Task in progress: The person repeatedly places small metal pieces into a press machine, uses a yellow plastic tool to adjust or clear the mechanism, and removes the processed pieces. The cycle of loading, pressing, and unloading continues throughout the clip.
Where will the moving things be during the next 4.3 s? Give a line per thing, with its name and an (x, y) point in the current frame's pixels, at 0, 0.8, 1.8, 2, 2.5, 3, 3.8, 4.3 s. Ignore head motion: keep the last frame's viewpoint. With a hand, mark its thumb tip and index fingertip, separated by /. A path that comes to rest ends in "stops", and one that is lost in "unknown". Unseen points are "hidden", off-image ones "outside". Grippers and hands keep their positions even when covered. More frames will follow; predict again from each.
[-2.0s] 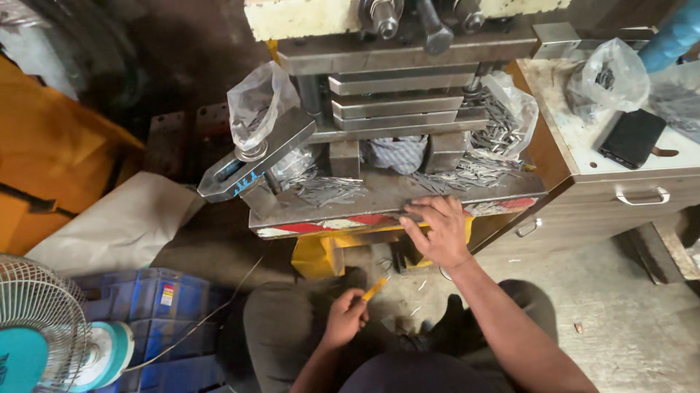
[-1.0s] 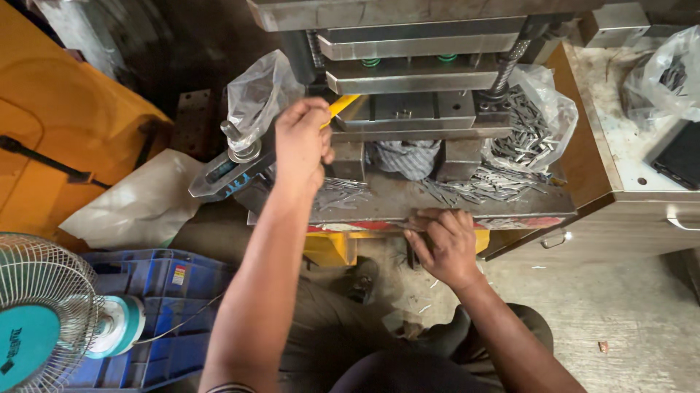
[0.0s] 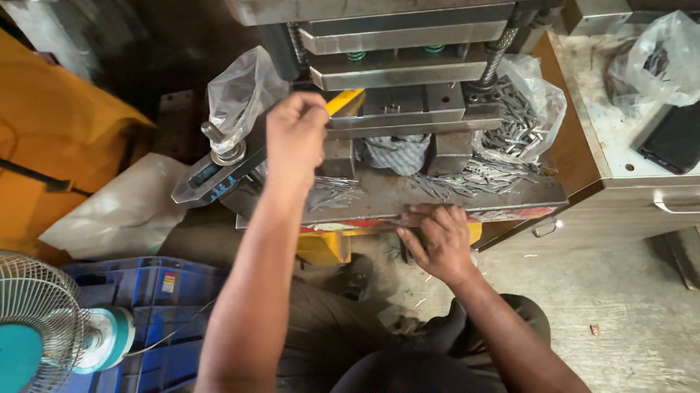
yellow plastic tool: (341, 102) (334, 113) (291, 275) stops
left hand: (321, 110)/(325, 107) (316, 137)/(315, 131) (283, 292)/(284, 285) stops
right hand: (401, 230)/(408, 221) (403, 230)/(409, 220) (304, 124)/(302, 119) (239, 101)/(232, 81) (307, 156)/(302, 132) (338, 128)/(348, 69) (355, 110)/(359, 105) (341, 140)/(347, 86)

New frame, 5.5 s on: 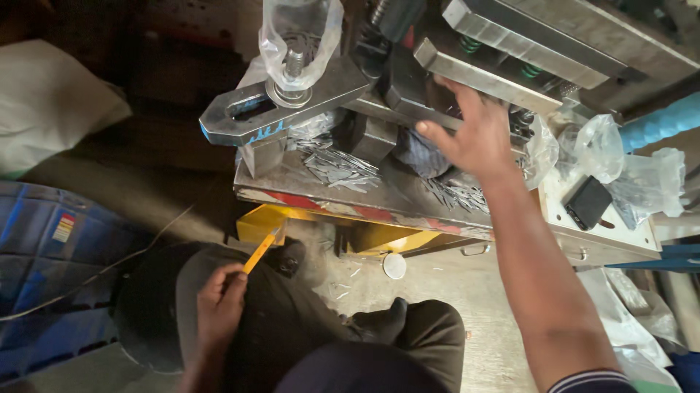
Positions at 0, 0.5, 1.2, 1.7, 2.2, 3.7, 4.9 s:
yellow plastic tool: (259, 252) (262, 255) (262, 254) (261, 254) (260, 253) (261, 254) (285, 242)
small metal strip: hidden hidden hidden (428, 179) (456, 94) hidden hidden
left hand: (246, 274)/(248, 265) (246, 278)/(247, 272) (247, 277)/(248, 270) (244, 278)/(245, 271) (246, 274)/(248, 266) (247, 278)/(249, 268) (265, 263)/(269, 254)
right hand: (419, 127)/(445, 78) (411, 194)/(413, 186) (403, 218)/(412, 206) (432, 193)/(437, 187) (437, 113)/(460, 82) (431, 95)/(449, 63) (421, 192)/(435, 176)

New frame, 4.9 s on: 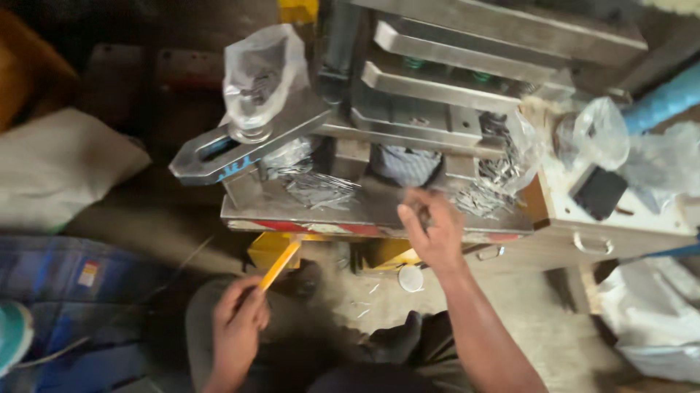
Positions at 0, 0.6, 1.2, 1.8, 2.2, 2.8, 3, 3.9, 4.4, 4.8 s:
yellow plastic tool: (279, 265) (420, 117) (401, 112) (401, 110) (422, 118) (282, 274) (260, 296) (260, 292) stops
left hand: (261, 288)/(264, 279) (405, 125)/(407, 122) (379, 116)/(382, 112) (382, 112)/(383, 111) (401, 126)/(405, 121) (256, 296)/(257, 289) (241, 309)/(241, 300) (242, 308)/(243, 300) (238, 308)/(240, 298) (237, 305)/(240, 294)
right hand: (400, 203)/(410, 186) (399, 226)/(405, 207) (402, 228)/(408, 212) (400, 228)/(407, 210) (398, 228)/(406, 211) (424, 175)/(458, 118) (413, 157)/(450, 98) (447, 150)/(468, 120) (471, 152)/(484, 139) (486, 149)/(495, 144)

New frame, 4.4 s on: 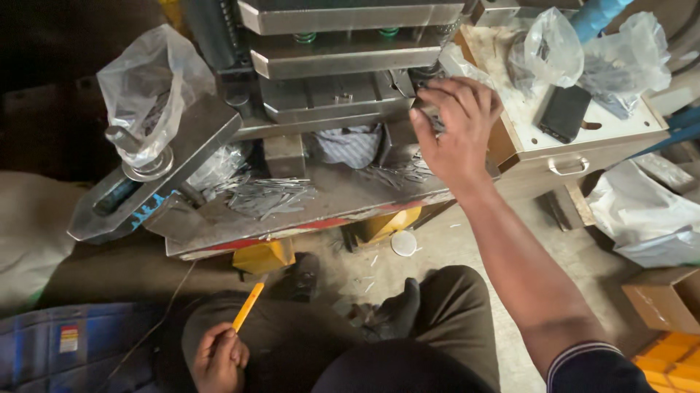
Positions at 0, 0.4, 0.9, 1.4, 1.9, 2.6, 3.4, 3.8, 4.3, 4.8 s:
left hand: (231, 327)/(230, 318) (229, 326)/(229, 314) (230, 318)/(228, 301) (234, 317)/(233, 307) (235, 324)/(236, 316) (237, 327)/(237, 320) (238, 327)/(236, 318) (236, 327)/(235, 319) (228, 332)/(225, 325) (230, 331)/(228, 324)
right hand: (412, 110)/(421, 94) (426, 103)/(434, 96) (486, 98)/(492, 87) (422, 132)/(427, 113) (392, 107)/(383, 89) (380, 119)/(398, 74) (355, 81)/(374, 37) (355, 90)/(374, 45) (360, 105)/(392, 87) (379, 201)/(390, 181)

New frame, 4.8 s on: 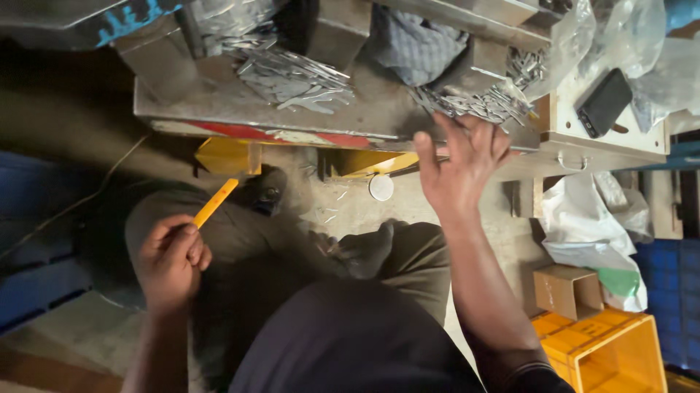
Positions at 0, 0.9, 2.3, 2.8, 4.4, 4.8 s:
yellow plastic tool: (214, 203) (215, 202) (216, 200) (218, 200) (225, 181) (233, 190)
left hand: (191, 229)/(190, 222) (192, 229)/(191, 220) (196, 229)/(196, 218) (198, 229)/(198, 218) (211, 190)/(213, 184) (220, 200)/(222, 194)
right hand: (416, 135)/(435, 117) (405, 143)/(415, 131) outside outside unknown

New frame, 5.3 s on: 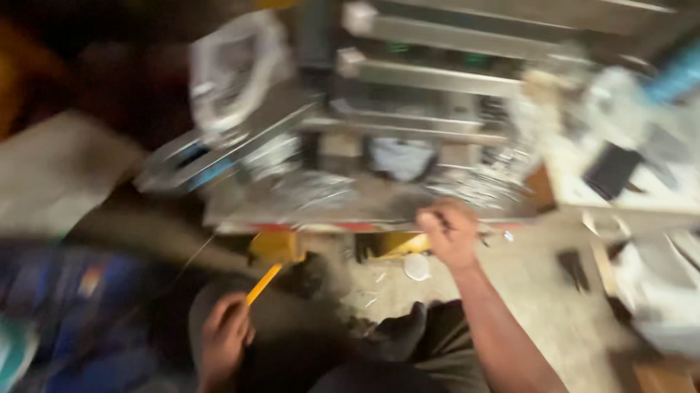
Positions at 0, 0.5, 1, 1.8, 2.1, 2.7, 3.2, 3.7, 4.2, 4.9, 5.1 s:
yellow plastic tool: (262, 284) (254, 288) (250, 293) (252, 293) (248, 295) (248, 294) (258, 286) (255, 289) (254, 291) (395, 125) (402, 109)
left hand: (245, 302)/(249, 293) (238, 304)/(240, 296) (233, 311)/(234, 303) (235, 318)/(237, 307) (231, 317)/(234, 307) (230, 314)/(234, 304) (239, 301)/(241, 293) (238, 303)/(240, 296) (234, 306)/(238, 297) (367, 148)/(369, 145) (383, 116)/(387, 114)
right hand: (426, 217)/(429, 217) (416, 209)/(429, 222) (391, 162)/(427, 111) (405, 123)/(430, 77) (406, 160)/(424, 124) (402, 214)/(409, 221) (401, 221)/(408, 227) (399, 220)/(406, 225) (401, 219)/(408, 225) (402, 225)/(422, 231) (405, 226)/(422, 231)

